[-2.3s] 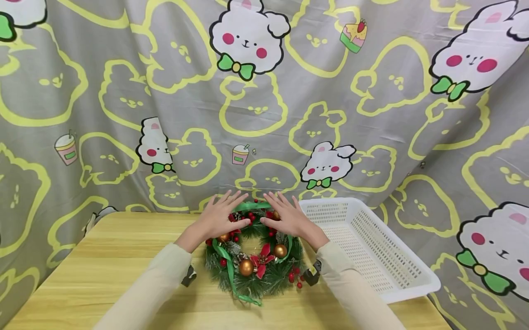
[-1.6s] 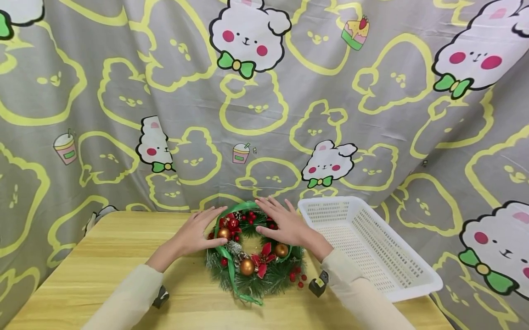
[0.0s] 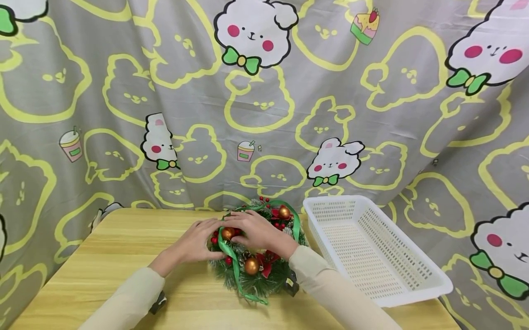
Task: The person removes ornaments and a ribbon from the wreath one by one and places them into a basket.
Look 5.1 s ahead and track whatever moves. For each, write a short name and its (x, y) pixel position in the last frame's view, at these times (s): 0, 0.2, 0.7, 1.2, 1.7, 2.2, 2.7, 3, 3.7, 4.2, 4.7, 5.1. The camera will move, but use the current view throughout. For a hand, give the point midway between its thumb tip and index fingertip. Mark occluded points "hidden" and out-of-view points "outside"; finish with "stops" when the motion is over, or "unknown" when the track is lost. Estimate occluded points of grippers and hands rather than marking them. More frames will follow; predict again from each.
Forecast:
gold ball ornament: (228, 234) (228, 234) (228, 234) (228, 234) (228, 232) (236, 226) (255, 215) (273, 204) (321, 187) (349, 188) (356, 200) (357, 209)
right hand: (224, 234) (224, 235) (223, 235) (223, 235) (224, 234) (233, 229) (253, 219) (271, 206) (321, 189) (348, 189) (355, 201) (357, 209)

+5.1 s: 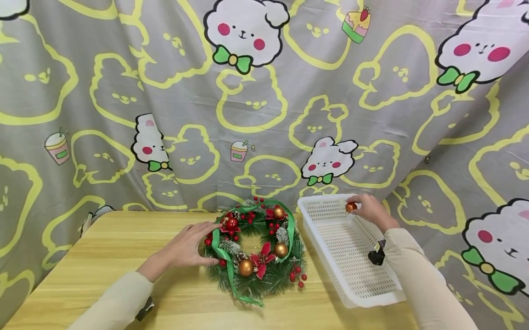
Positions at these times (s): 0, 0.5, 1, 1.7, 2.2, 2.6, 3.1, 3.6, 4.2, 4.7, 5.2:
gold ball ornament: (351, 207) (350, 215) (348, 219) (346, 222) stops
right hand: (351, 208) (350, 219) (348, 223) (346, 227) (346, 227) (346, 225) (349, 221) (344, 206) (315, 199) (279, 213) (249, 244)

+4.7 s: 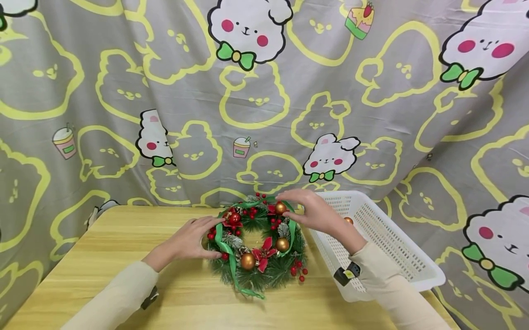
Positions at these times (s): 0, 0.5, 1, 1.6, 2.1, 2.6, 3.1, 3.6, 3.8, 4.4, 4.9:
gold ball ornament: (248, 261) (248, 261) (248, 261) (247, 263) (247, 264) (245, 264) (243, 262) (244, 259) (245, 253) (246, 241) (255, 233)
right hand: (280, 209) (252, 238) (241, 263) (243, 269) (242, 271) (240, 272) (239, 270) (240, 265) (241, 260) (241, 246) (250, 240)

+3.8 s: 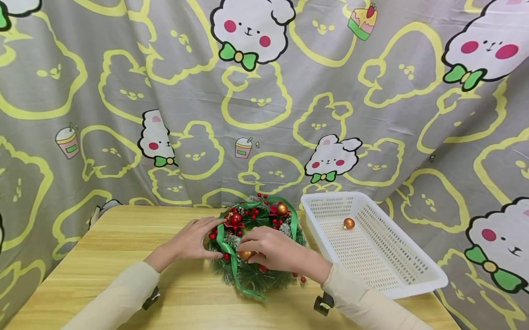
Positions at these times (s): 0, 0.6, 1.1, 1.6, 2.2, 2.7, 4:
gold ball ornament: (246, 254) (248, 241) (256, 234) (282, 214) (317, 197) (331, 198) (335, 211)
right hand: (242, 260) (243, 247) (251, 241) (276, 218) (313, 198) (328, 199) (333, 212)

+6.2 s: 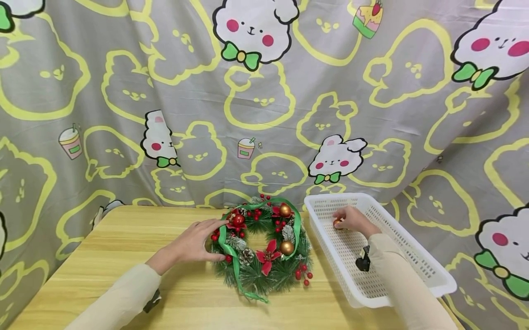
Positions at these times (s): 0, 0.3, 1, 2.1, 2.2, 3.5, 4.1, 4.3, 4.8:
right hand: (336, 224) (336, 222) (335, 213) (298, 185) (291, 185) (239, 212) (238, 219) stops

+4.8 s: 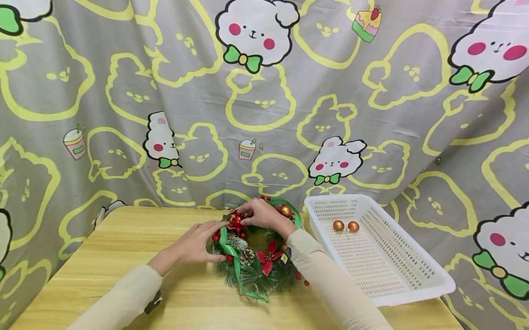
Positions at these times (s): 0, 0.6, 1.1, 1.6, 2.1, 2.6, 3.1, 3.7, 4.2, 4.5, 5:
shiny red ball ornament: (237, 221) (237, 220) (236, 221) (236, 219) (239, 218) (243, 217) (246, 216) (259, 214) (275, 211) (285, 207) (309, 200)
right hand: (238, 220) (236, 221) (236, 222) (236, 220) (238, 219) (241, 218) (244, 218) (257, 217) (274, 213) (283, 210) (307, 202)

